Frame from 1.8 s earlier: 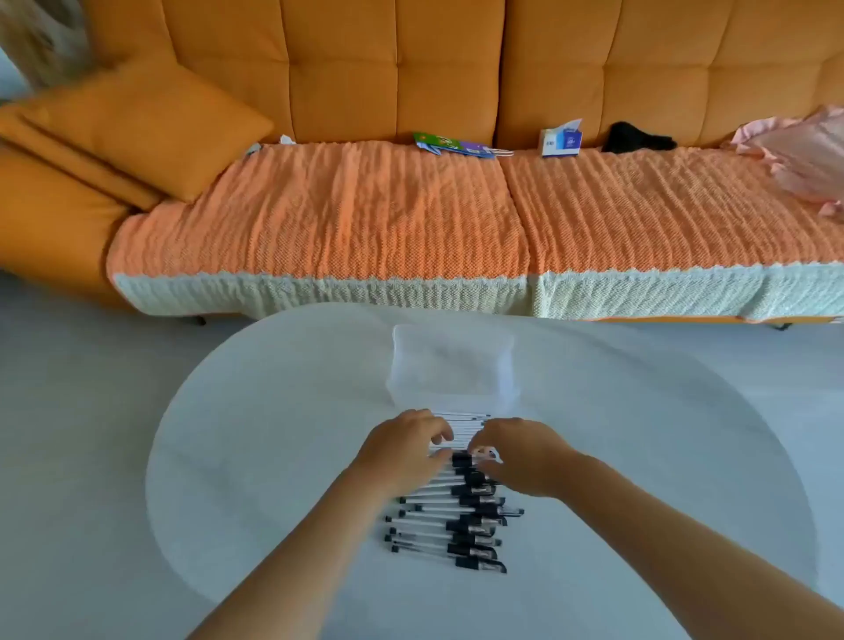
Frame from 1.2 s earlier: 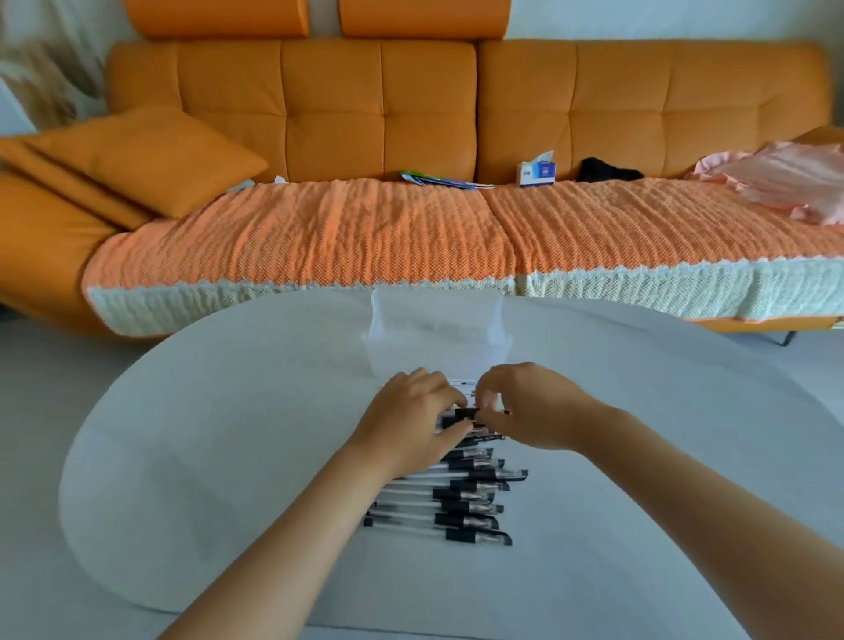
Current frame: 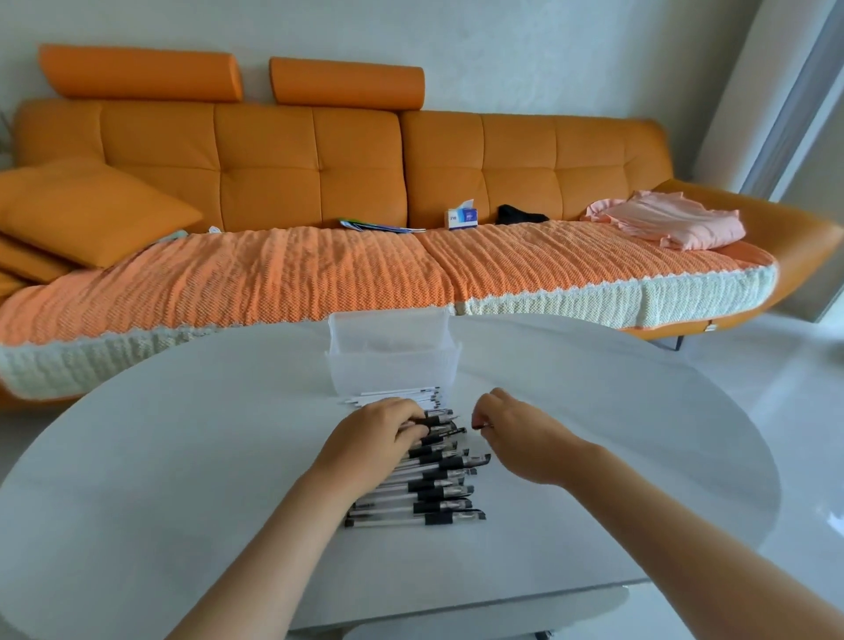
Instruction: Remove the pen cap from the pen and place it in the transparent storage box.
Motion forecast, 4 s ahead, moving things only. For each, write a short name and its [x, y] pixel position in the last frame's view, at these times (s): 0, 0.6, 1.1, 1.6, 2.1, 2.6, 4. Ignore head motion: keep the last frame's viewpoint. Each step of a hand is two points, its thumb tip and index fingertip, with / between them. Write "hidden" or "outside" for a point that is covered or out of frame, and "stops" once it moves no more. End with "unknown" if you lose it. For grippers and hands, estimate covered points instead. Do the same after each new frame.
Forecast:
clear gel pen with black grip: [411, 420] [418, 403] [422, 402] [414, 407] [412, 409] [417, 412] [396, 423]
left hand: [425, 423]/[423, 418] [426, 398]/[430, 391] [435, 403]/[437, 391] [427, 400]/[428, 398] [428, 404]/[432, 397] [426, 401]/[424, 412] [414, 417]/[415, 417]
right hand: [486, 423]/[475, 423] [470, 409]/[467, 398] [451, 396]/[441, 398] [430, 406]/[428, 387] [430, 409]/[428, 398] [441, 405]/[442, 407] [491, 438]/[494, 430]

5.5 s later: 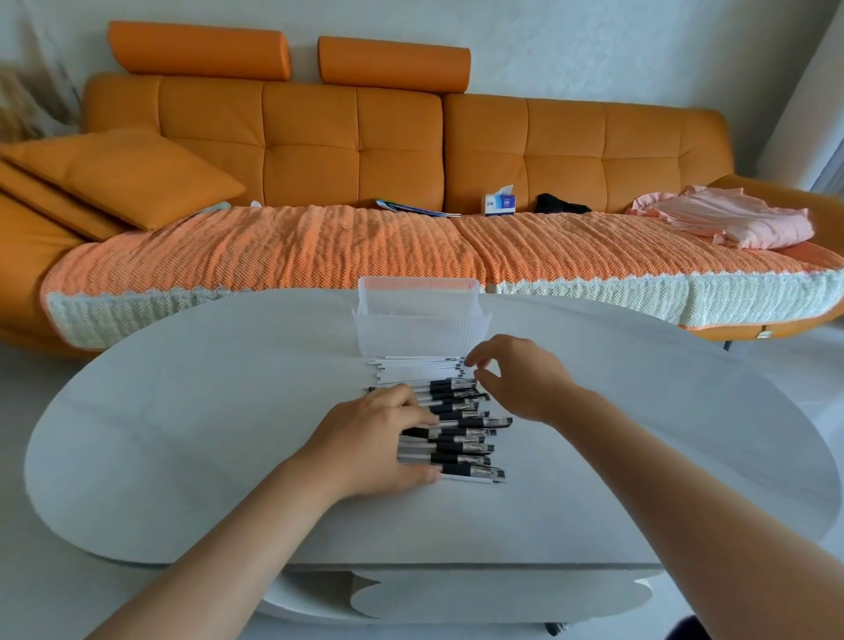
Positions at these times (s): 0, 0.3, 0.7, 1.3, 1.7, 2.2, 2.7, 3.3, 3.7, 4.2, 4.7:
clear gel pen with black grip: [409, 433] [390, 393] [387, 357] [394, 356] [382, 350] [381, 357] [386, 368] [420, 372] [447, 377] [484, 380] [497, 380]
thin white ink refill: [422, 359] [422, 359] [427, 361] [436, 359] [436, 358] [436, 357] [433, 367] [450, 370] [470, 379] hidden hidden
left hand: [445, 467]/[443, 411] [418, 397]/[420, 378] [395, 356]/[402, 349] [405, 354]/[410, 353] [396, 342]/[397, 345] [398, 348]/[406, 342] [412, 365]/[420, 350] [448, 371]/[447, 362] [479, 376]/[475, 370] [509, 381]/[504, 383] [517, 379]/[512, 383]
right hand: [474, 365]/[463, 362] [453, 355]/[440, 349] [451, 354]/[446, 358] [456, 355]/[443, 348] [483, 357]/[464, 355] [474, 359]/[455, 355] [465, 366]/[449, 360] [474, 370]/[462, 368] [478, 378]/[483, 378] [516, 380]/[511, 392] [526, 382]/[530, 398]

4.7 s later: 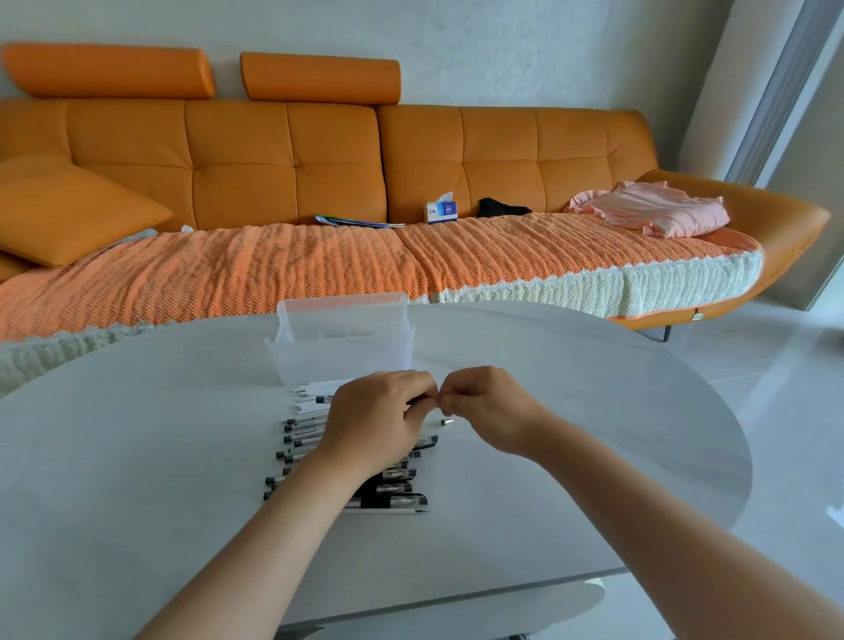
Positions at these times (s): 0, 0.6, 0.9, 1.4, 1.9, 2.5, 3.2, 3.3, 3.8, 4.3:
clear gel pen with black grip: [414, 400] [398, 401] [390, 397] [376, 401] [372, 403] [372, 405] [395, 396] [397, 394] [403, 395] [393, 387]
small silver pen tip cone: [447, 421] [447, 421] [447, 421] [414, 398] [396, 400] [400, 403] [424, 395] [427, 391] [428, 398] [419, 387]
left hand: [434, 397]/[430, 401] [413, 400]/[415, 398] [405, 396]/[407, 396] [398, 398]/[394, 394] [394, 402]/[393, 400] [394, 406]/[394, 417] [408, 396]/[414, 395] [408, 392]/[416, 392] [415, 399]/[419, 394] [400, 386]/[407, 383]
right hand: [446, 398]/[448, 415] [458, 434]/[454, 428] [453, 400]/[442, 404] [419, 397]/[419, 394] [401, 399]/[402, 395] [401, 404]/[402, 404] [425, 380]/[427, 395] [429, 396]/[432, 386] [434, 390]/[433, 406] [428, 376]/[423, 395]

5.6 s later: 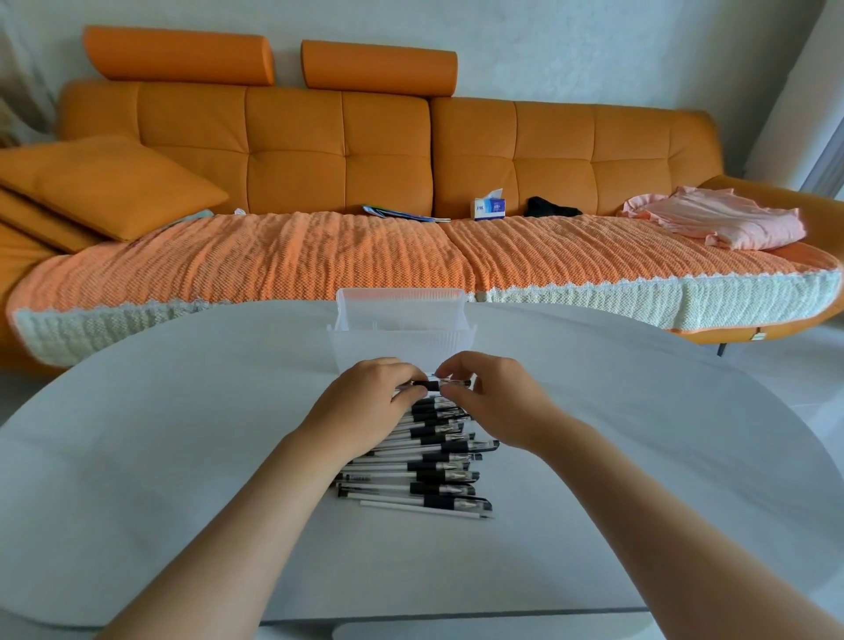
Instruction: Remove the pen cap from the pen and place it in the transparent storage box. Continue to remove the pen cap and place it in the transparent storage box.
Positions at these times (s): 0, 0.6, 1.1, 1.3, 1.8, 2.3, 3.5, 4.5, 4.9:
clear gel pen with black grip: [415, 385] [418, 387] [399, 346] [404, 314] [394, 344] [401, 365] stops
clear pen cap with black clip: [458, 384] [458, 390] [446, 334] [442, 314] [417, 344] hidden [432, 362] stops
thin white ink refill: [423, 509] [423, 509] [423, 509] [423, 509] [423, 509] [423, 509] [423, 509] [469, 511] [470, 514]
left hand: [423, 383]/[429, 380] [427, 389]/[436, 381] [386, 343]/[389, 333] [375, 339]/[363, 295] [371, 361]/[367, 313] [391, 363]/[395, 339] [455, 515]/[448, 501] [465, 514]/[462, 510] [469, 512]/[468, 507]
right hand: [443, 382]/[437, 375] [444, 387]/[436, 398] [435, 347]/[413, 334] [439, 309]/[419, 307] [396, 324]/[401, 339] [422, 338]/[399, 339] [534, 406]/[518, 396] [492, 424]/[486, 416] [517, 510]/[522, 508]

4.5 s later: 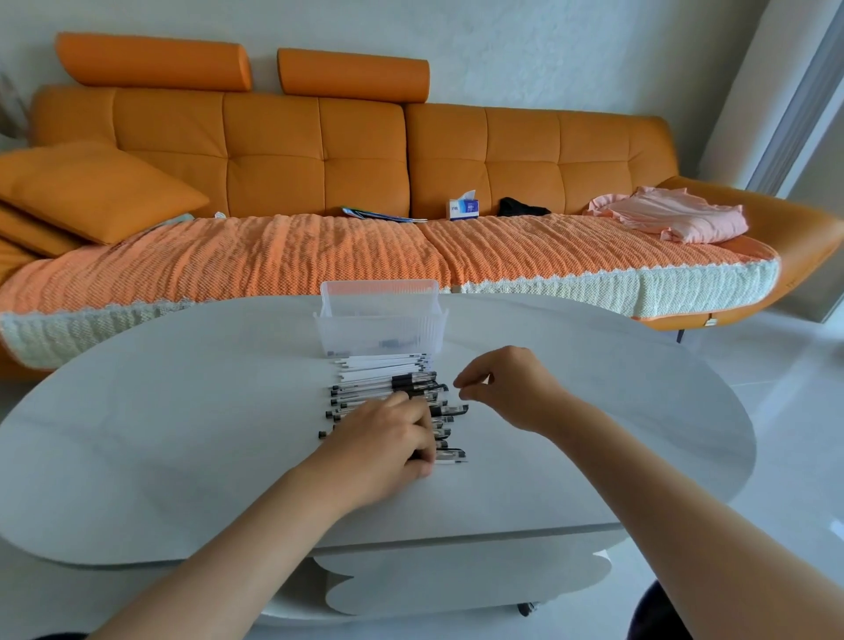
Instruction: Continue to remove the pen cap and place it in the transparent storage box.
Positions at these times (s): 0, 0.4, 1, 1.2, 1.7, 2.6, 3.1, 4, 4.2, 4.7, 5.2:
thin white ink refill: [442, 462] [443, 464] [435, 407] [430, 410] [420, 409] [404, 437] [393, 462] [391, 448] stops
clear gel pen with black grip: [414, 454] [414, 454] [414, 454] [414, 454] [414, 454] [406, 456] [428, 398] [411, 385] [408, 389] [400, 391] [398, 385]
clear pen cap with black clip: [450, 454] [450, 454] [450, 454] [450, 454] [450, 454] [449, 453] [472, 407] [439, 384] hidden hidden hidden
left hand: [437, 462]/[435, 459] [441, 460]/[440, 456] [426, 407]/[430, 404] [421, 407]/[431, 402] [414, 405]/[419, 403] [402, 437]/[408, 433] [406, 463]/[406, 458] [415, 443]/[416, 387] [414, 446]/[413, 372] [398, 395]/[400, 387] [406, 388]/[402, 382]
right hand: [461, 390]/[455, 384] [482, 458]/[486, 456] [472, 405]/[469, 402] [462, 401]/[460, 398] [448, 403]/[449, 404] [437, 461]/[434, 444] [471, 402]/[466, 405] [435, 378]/[431, 379] [433, 383]/[428, 386] [416, 388]/[408, 391] [415, 380]/[421, 391]

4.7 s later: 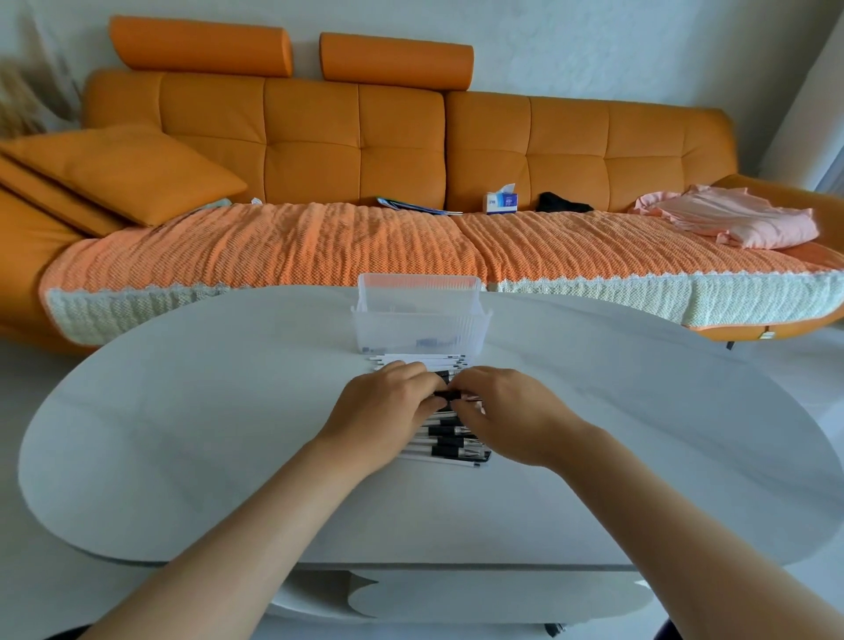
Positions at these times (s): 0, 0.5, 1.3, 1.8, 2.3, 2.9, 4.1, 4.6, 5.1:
clear gel pen with black grip: [439, 395] [438, 388] [450, 394] [443, 382] [431, 380] [435, 381] [440, 392] [429, 391] [393, 361]
left hand: [440, 401]/[441, 392] [450, 394]/[445, 388] [460, 399]/[460, 386] [454, 390]/[449, 380] [444, 376]/[445, 373] [448, 380]/[450, 377] [456, 382]/[445, 399] [456, 396]/[438, 388] [407, 363]/[402, 365]
right hand: [460, 395]/[450, 397] [459, 386]/[465, 399] [470, 390]/[478, 405] [486, 382]/[480, 380] [505, 388]/[497, 369] [470, 381]/[473, 393] [469, 395]/[477, 386] [473, 389]/[472, 389] [498, 387]/[499, 394]

